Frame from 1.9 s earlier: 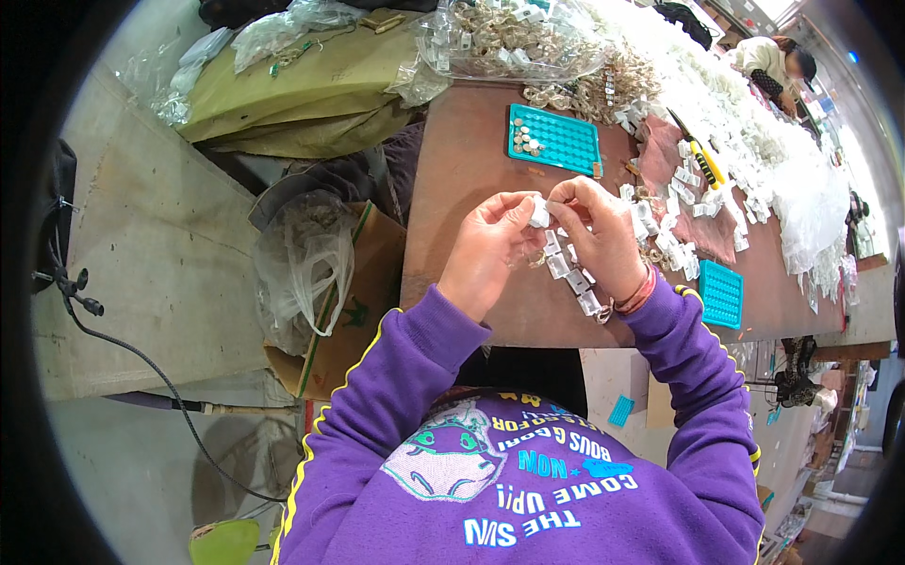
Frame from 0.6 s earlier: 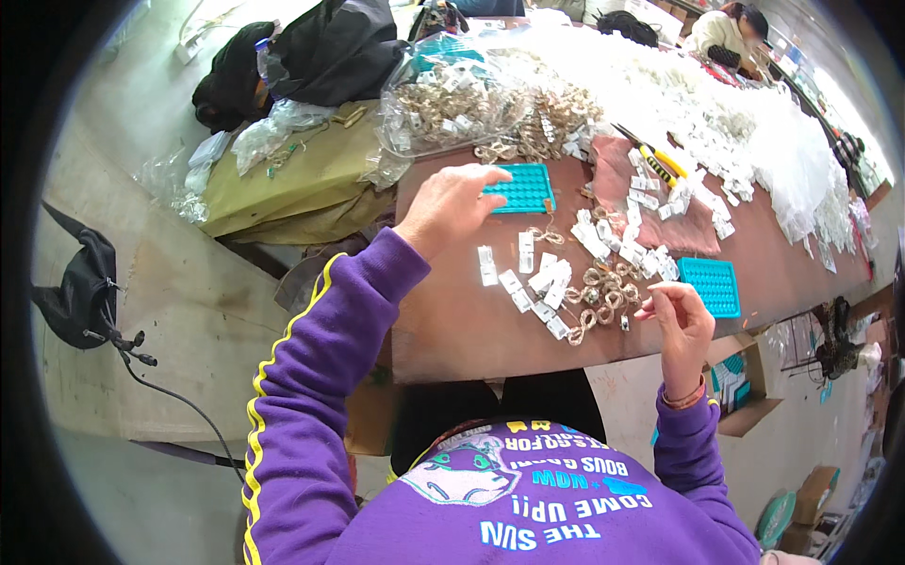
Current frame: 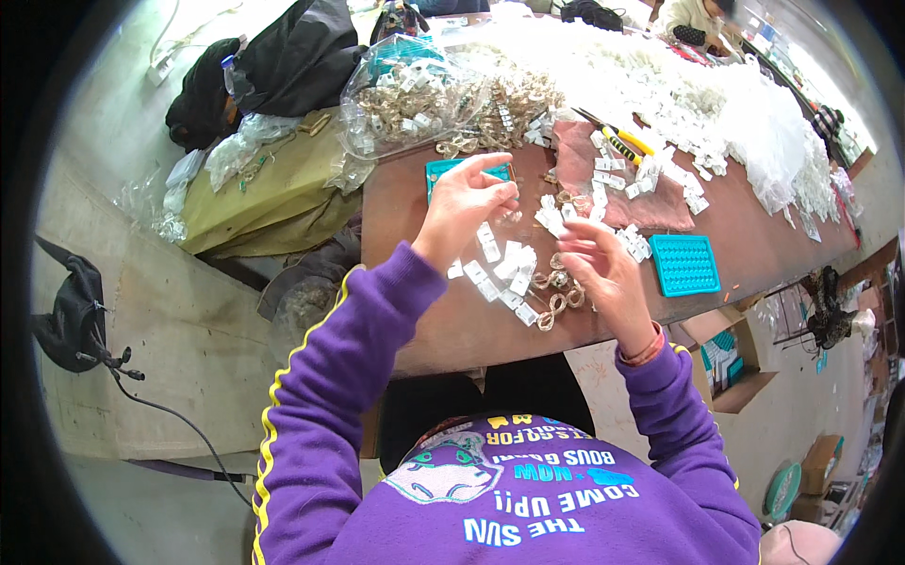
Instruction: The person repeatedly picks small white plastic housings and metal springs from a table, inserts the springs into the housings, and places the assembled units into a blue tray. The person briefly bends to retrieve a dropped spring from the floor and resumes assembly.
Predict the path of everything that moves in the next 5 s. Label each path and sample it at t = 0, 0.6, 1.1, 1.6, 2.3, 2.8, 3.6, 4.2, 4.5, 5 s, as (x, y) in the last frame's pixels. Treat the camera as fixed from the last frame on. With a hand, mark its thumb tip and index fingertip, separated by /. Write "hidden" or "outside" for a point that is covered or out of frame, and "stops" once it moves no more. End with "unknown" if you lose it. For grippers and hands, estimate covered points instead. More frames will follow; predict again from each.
white hinged plastic housing: (455, 268) (455, 268) (455, 268) (455, 268) (457, 263) (477, 274) (476, 307) (459, 294) stops
figure-eight coil of wire: (506, 215) (495, 322) (515, 319) (508, 332) (520, 336) (510, 334) (487, 372) (485, 348) (481, 349) (475, 350)
left hand: (512, 183)/(510, 161) (475, 280)/(469, 257) (454, 278)/(469, 264) (465, 285)/(470, 272) (447, 256)/(458, 247) (462, 272)/(455, 264) (479, 326)/(473, 306) (465, 308)/(452, 302) (467, 312)/(454, 307) (445, 301)/(451, 299)
right hand: (565, 261)/(569, 231) (506, 294)/(496, 300) (500, 323)/(498, 312) (511, 310)/(514, 287) (514, 319)/(516, 312) (507, 286)/(499, 286) (488, 319)/(490, 321) (487, 326)/(488, 323) (485, 325)/(486, 316) (473, 325)/(477, 317)

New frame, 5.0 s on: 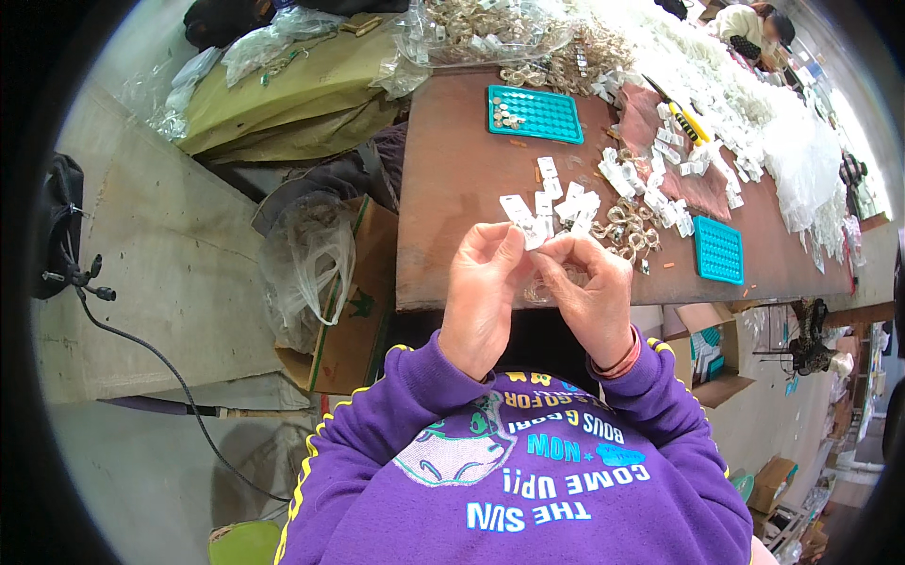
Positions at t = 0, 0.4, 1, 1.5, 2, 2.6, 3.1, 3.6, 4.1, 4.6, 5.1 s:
white hinged plastic housing: (523, 222) (481, 117) (475, 113) (481, 106) (499, 102) (510, 108) (507, 111) (478, 117) (479, 114) (498, 110) (514, 111)
figure-eight coil of wire: (537, 290) (516, 168) (500, 168) (502, 169) (504, 175) (509, 177) (509, 180) (499, 182) (498, 181) (505, 180) (512, 180)
left hand: (510, 230)/(514, 229) (468, 123)/(476, 122) (468, 120)/(470, 123) (470, 118)/(478, 115) (494, 116)/(494, 115) (498, 114)/(503, 116) (493, 118)/(499, 121) (467, 122)/(472, 125) (469, 121)/(472, 124) (488, 121)/(490, 122) (504, 122)/(505, 121)
right hand: (533, 262)/(539, 254) (560, 137)/(562, 128) (527, 128)/(530, 123) (506, 107)/(499, 99) (511, 112)/(512, 104) (520, 111)/(512, 98) (521, 121)/(513, 107) (518, 103)/(514, 98) (502, 117)/(505, 110) (521, 120)/(518, 113) (522, 113)/(515, 95)

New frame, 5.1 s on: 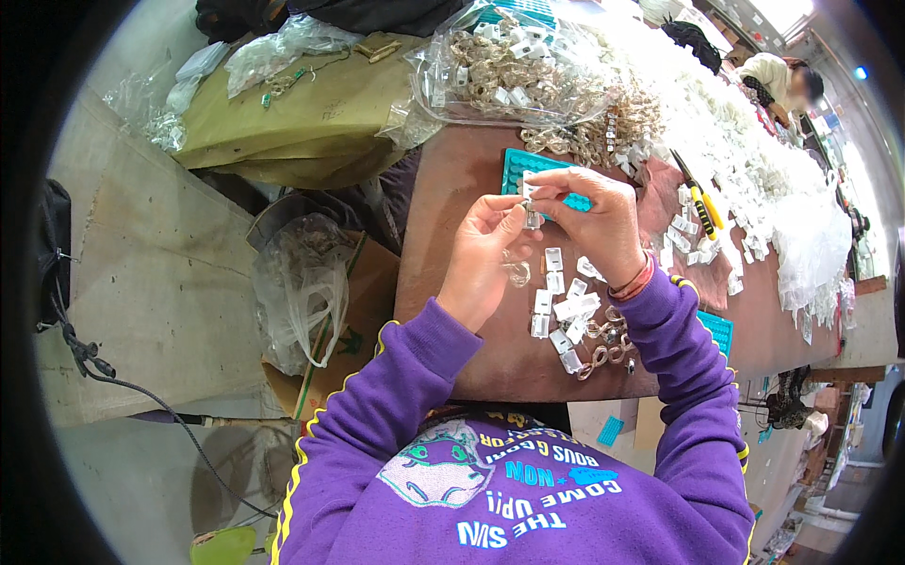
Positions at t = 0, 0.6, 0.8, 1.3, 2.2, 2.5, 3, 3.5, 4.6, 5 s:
white hinged plastic housing: (530, 202) (528, 208) (528, 210) (544, 205) (532, 248) (526, 239) (528, 246) (527, 238) (514, 262) (510, 263)
figure-eight coil of wire: (516, 273) (513, 271) (517, 275) (530, 280) (522, 304) (509, 297) (507, 298) (508, 298) (514, 326) (511, 322)
left hand: (518, 208)/(519, 203) (518, 211)/(518, 207) (513, 210)/(515, 209) (523, 212)/(532, 205) (520, 239)/(541, 237) (506, 239)/(520, 235) (506, 237)/(523, 235) (508, 238)/(522, 242) (498, 256)/(510, 266) (494, 258)/(505, 265)
right hand: (539, 204)/(535, 183) (539, 214)/(535, 196) (542, 215)/(534, 201) (563, 211)/(574, 174) (534, 240)/(533, 231) (526, 232)/(529, 221) (538, 255)/(544, 225) (541, 412)/(534, 411) (543, 319)/(534, 319) (542, 320)/(532, 320)

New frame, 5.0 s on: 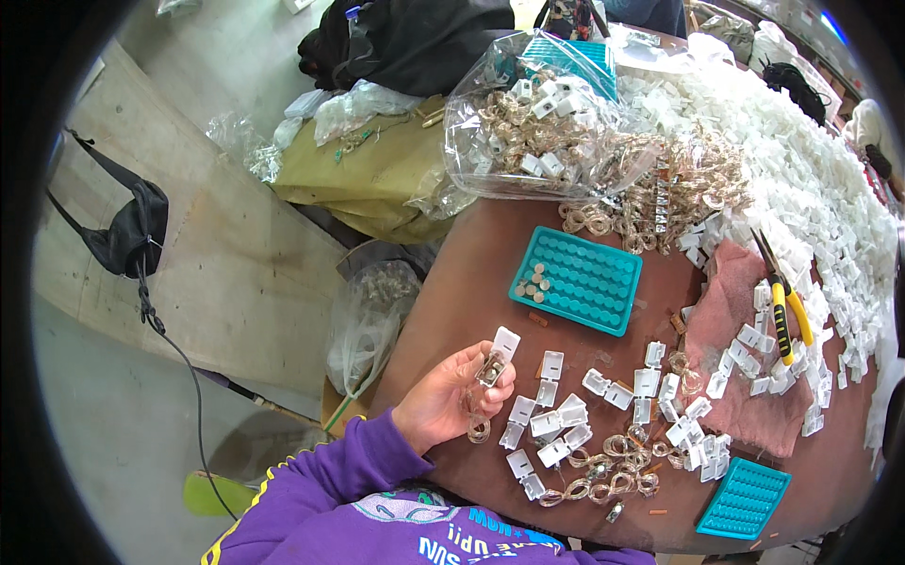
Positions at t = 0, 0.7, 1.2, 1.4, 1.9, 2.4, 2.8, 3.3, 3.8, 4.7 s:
white hinged plastic housing: (498, 357) (499, 357) (502, 349) (498, 337) (504, 431) (487, 413) (467, 344) (457, 382) hidden hidden
figure-eight coil of wire: (477, 420) (478, 418) (478, 417) (475, 410) (460, 479) (445, 439) (434, 406) (434, 440) (436, 428) (450, 424)
left hand: (475, 349)/(497, 358) (472, 353)/(499, 352) (473, 348)/(497, 348) (474, 335)/(502, 341) (478, 425)/(507, 421) (486, 417)/(494, 404) (443, 343)/(465, 339) (431, 377)/(460, 368) (443, 373)/(458, 358) (443, 381)/(477, 386)
right hand: (606, 415)/(597, 413) (609, 415)/(599, 413) (609, 423)/(599, 420) (608, 442)/(598, 437) (604, 549)/(596, 540) (529, 409)/(498, 376) (582, 299)/(571, 290) (464, 429)/(410, 373) (447, 407)/(421, 371) (503, 475)/(499, 452)

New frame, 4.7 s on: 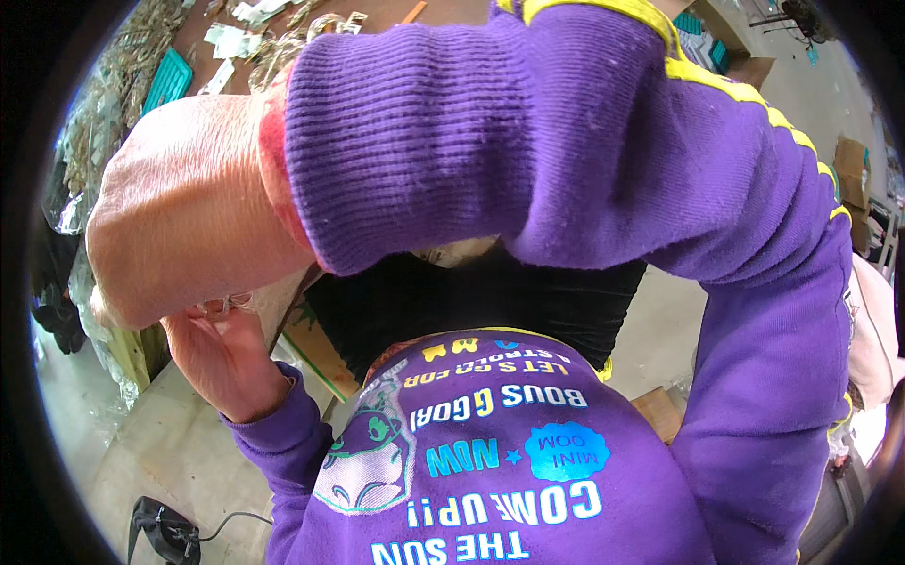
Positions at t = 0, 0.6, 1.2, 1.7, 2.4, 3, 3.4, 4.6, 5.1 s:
figure-eight coil of wire: (219, 304) (201, 217) (485, 123) (566, 96) (337, 32) (319, 7) outside outside (356, 5)
left hand: (161, 301)/(165, 267) (125, 186)/(148, 149) (489, 9)/(507, 13) (615, 35)/(576, 6) outside unknown
right hand: (197, 279)/(187, 272) (246, 207)/(219, 205) (634, 99)/(620, 69) (712, 114)/(715, 87) (565, 305)/(559, 301) (476, 362)/(470, 357) (476, 355)/(473, 344) (505, 333)/(495, 332) (580, 287)/(572, 289)

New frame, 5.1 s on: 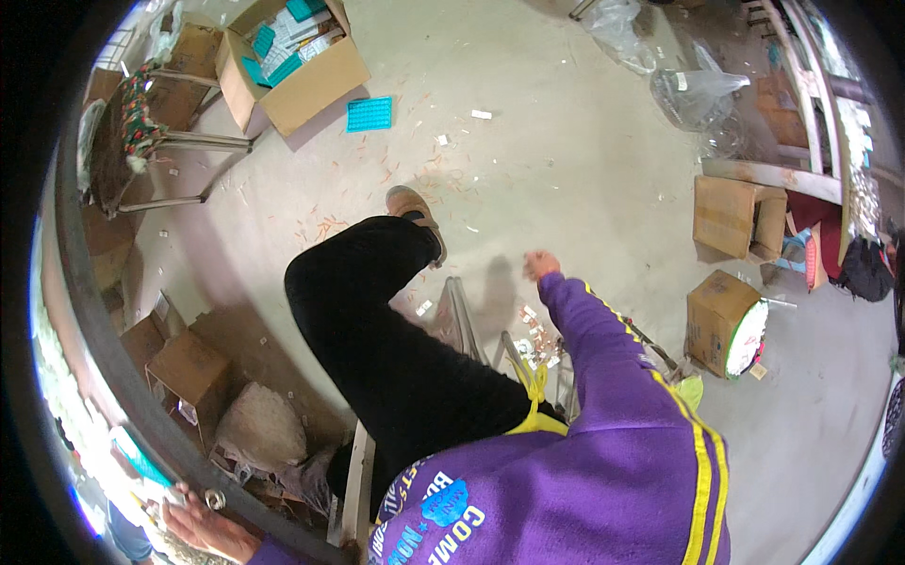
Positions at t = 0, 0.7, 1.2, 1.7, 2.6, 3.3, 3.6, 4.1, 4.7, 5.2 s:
white hinged plastic housing: hidden hidden hidden hidden (179, 471) outside outside outside stops
figure-eight coil of wire: (213, 500) hidden hidden hidden (222, 491) outside outside outside outside outside
left hand: (170, 504)/(161, 492) (188, 512)/(180, 514) (189, 518)/(181, 521) (191, 533)/(183, 537) (188, 490)/(186, 486) outside outside outside stops
right hand: (523, 257)/(523, 264) (525, 189)/(540, 178) (528, 195)/(530, 191) (512, 204)/(517, 204) (500, 270)/(503, 268) (260, 551)/(254, 548) outside/(242, 564) (234, 536)/(232, 535) outside outside

